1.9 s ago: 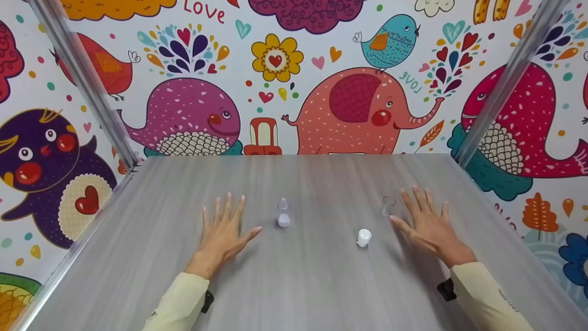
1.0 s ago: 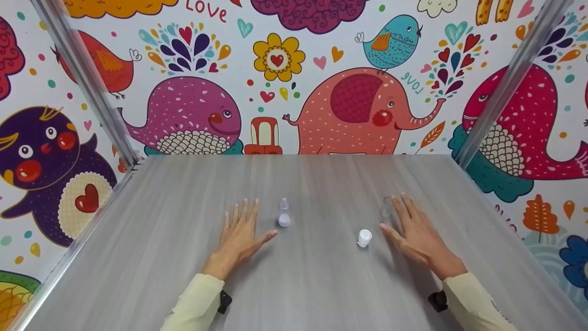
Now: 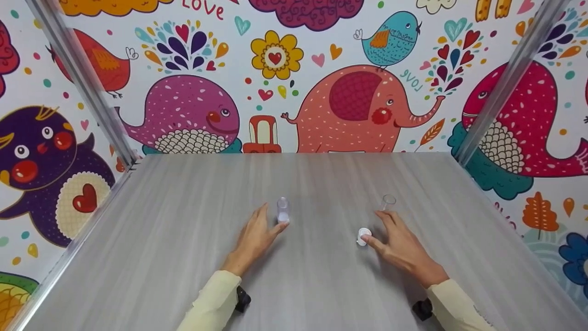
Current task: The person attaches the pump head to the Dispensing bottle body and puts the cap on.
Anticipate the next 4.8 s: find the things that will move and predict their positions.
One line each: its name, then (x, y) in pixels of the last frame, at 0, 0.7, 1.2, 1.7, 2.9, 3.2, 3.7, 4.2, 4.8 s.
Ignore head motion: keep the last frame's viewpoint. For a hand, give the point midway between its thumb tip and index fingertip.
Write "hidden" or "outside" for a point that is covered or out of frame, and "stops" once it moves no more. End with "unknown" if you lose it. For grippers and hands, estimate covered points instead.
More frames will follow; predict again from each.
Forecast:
white pump head: (364, 235) (364, 235) (364, 235) (365, 236) (364, 234) (365, 232) (364, 229) (364, 222) (362, 214)
left hand: (276, 217) (281, 213) (287, 211) (287, 210) (286, 216) stops
right hand: (368, 229) (363, 230) (362, 236) (360, 242) (361, 243) (363, 240) (362, 237) (360, 230) (361, 221)

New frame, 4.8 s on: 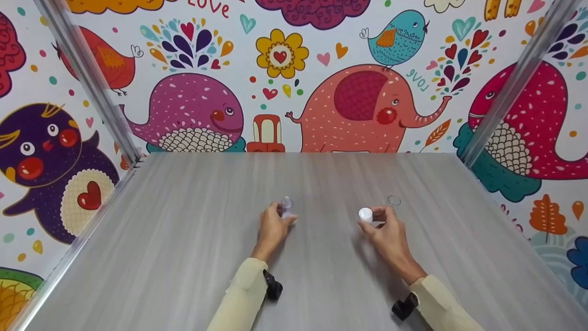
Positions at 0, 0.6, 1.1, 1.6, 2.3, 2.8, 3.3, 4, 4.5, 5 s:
white pump head: (367, 215) (366, 215) (364, 210) (359, 206) (354, 200) (348, 198) (343, 196) (334, 194) (330, 191) (325, 192)
right hand: (365, 222) (364, 222) (362, 217) (358, 212) (350, 205) (343, 203) (338, 202) (333, 200) (328, 197) (322, 197)

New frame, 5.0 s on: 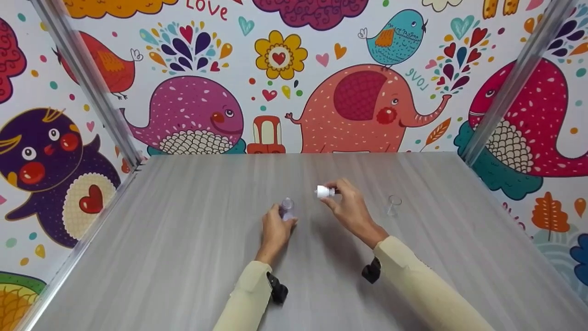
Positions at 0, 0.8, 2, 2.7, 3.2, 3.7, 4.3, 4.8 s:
white pump head: (325, 192) (316, 191) (296, 192) (287, 197) stops
right hand: (323, 198) (314, 196) (296, 196) (287, 202) (283, 206) (282, 203) stops

